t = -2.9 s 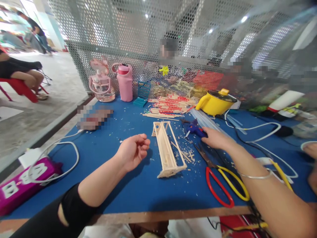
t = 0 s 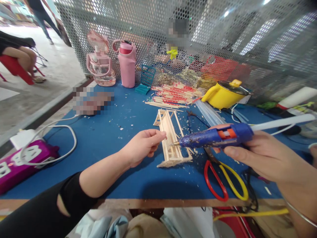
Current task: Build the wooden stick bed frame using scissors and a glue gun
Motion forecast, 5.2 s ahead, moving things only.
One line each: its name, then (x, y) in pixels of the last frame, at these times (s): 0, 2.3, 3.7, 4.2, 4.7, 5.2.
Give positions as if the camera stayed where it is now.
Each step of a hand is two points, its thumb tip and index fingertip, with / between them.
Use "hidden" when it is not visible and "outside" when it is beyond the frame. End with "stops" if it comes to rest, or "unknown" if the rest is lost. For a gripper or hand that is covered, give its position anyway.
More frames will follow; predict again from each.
blue hot glue gun: (219, 136) (219, 123) (211, 127) stops
tiny cut wooden piece: (166, 137) (165, 136) (150, 122) (159, 132) (166, 143) (166, 142)
left hand: (168, 133)/(160, 141) (168, 132)/(161, 137) (151, 122)/(140, 99) (157, 128)/(150, 105) (165, 132)/(160, 126) (167, 137)/(162, 127)
right hand: (220, 149)/(206, 144) (225, 128)/(213, 125) (155, 120)/(154, 125) (164, 128)/(164, 135) (170, 141)/(172, 147) (169, 140)/(170, 147)

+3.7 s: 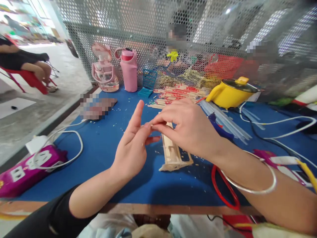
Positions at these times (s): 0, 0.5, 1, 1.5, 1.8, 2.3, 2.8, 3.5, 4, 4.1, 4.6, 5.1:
wooden stick bed frame: (172, 147) (172, 147) (172, 147) (172, 147) (172, 147) (171, 139) (176, 146) (175, 149) (177, 174) (174, 173) (172, 174) (172, 174)
tiny cut wooden piece: (151, 126) (160, 135) (168, 146) (168, 145) hidden hidden hidden hidden (160, 161) (159, 159) (159, 160) (158, 162)
left hand: (152, 125)/(141, 102) (157, 131)/(150, 109) (166, 134)/(162, 129) (168, 140)/(164, 129) (167, 141)/(164, 129) (164, 137)/(166, 136) (169, 165)/(159, 151) (167, 168)/(164, 163) (158, 162)/(161, 171) (158, 160)/(163, 165) (158, 162)/(164, 162) (161, 164)/(164, 169)
right hand: (155, 123)/(154, 128) (164, 131)/(165, 137) (172, 144)/(174, 150) (171, 143)/(172, 150) (178, 139)/(170, 142) (193, 161)/(194, 145) (193, 169)/(186, 161) (173, 183)/(174, 164) (178, 156)/(169, 156) (170, 155)/(160, 156) (165, 156)/(156, 162) (166, 158)/(153, 164)

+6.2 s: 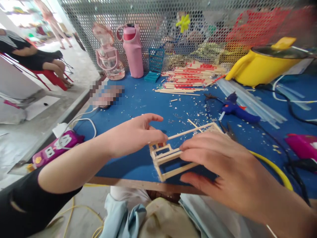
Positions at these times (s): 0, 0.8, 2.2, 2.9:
left hand: (168, 136)/(166, 120) (168, 142)/(167, 126) (169, 138)/(166, 116) (154, 130)/(149, 121)
right hand: (186, 172)/(184, 160) (184, 167)/(183, 165) (185, 166)/(185, 166) (186, 171)/(185, 163)

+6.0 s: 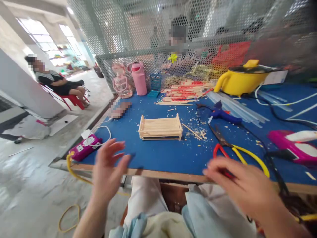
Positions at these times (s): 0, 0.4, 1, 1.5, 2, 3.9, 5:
wooden stick bed frame: (160, 127) (166, 120) (175, 123) (178, 123) (179, 108) (157, 116) (160, 119)
left hand: (126, 157)/(115, 141) (151, 131)/(143, 118) (157, 115)/(160, 105) (161, 123)/(158, 97) (161, 131)/(154, 97) (142, 106)/(148, 114) (154, 127)/(157, 121)
right hand: (207, 172)/(206, 173) (183, 123)/(182, 120) (191, 123)/(202, 124) (193, 124)/(204, 126) (196, 122)/(199, 121) (187, 127)/(189, 124) (186, 118)/(190, 115)

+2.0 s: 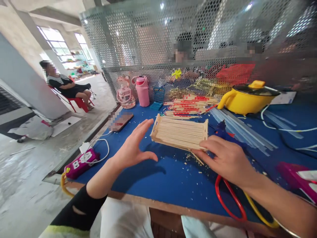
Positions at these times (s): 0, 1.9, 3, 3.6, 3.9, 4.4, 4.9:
wooden stick bed frame: (179, 133) (158, 133) (160, 138) (170, 142) (169, 143) (169, 138) (167, 139)
left hand: (159, 159)/(154, 122) (143, 123)/(148, 130) (153, 146)/(157, 139) (160, 139)/(163, 137) (157, 146)/(155, 129) (152, 139)/(150, 133) (153, 142)/(150, 130)
right hand: (197, 151)/(200, 149) (188, 148)/(190, 143) (188, 137)/(191, 134) (211, 128)/(206, 123) (225, 139)/(226, 146) (232, 178)/(236, 173) (189, 146)/(197, 157)

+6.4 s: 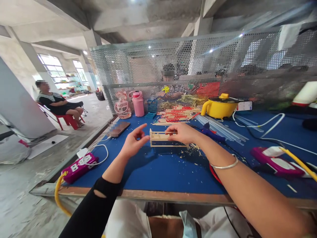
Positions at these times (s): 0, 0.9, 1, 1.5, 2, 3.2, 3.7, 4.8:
thin wooden stick: (191, 142) (191, 142) (191, 142) (189, 132) (168, 141) (167, 135) (166, 135) (168, 130)
left hand: (149, 136)/(147, 124) (161, 137)/(158, 121) (161, 137)/(156, 122) (160, 138)/(156, 124) (164, 141)/(159, 126) (164, 142)/(159, 124) (160, 139)/(156, 121) (158, 133)/(157, 118)
right hand: (169, 138)/(166, 136) (176, 122)/(174, 118) (185, 124)/(185, 124) (194, 134)/(195, 139) (168, 147)/(167, 142) (179, 133)/(172, 134) stops

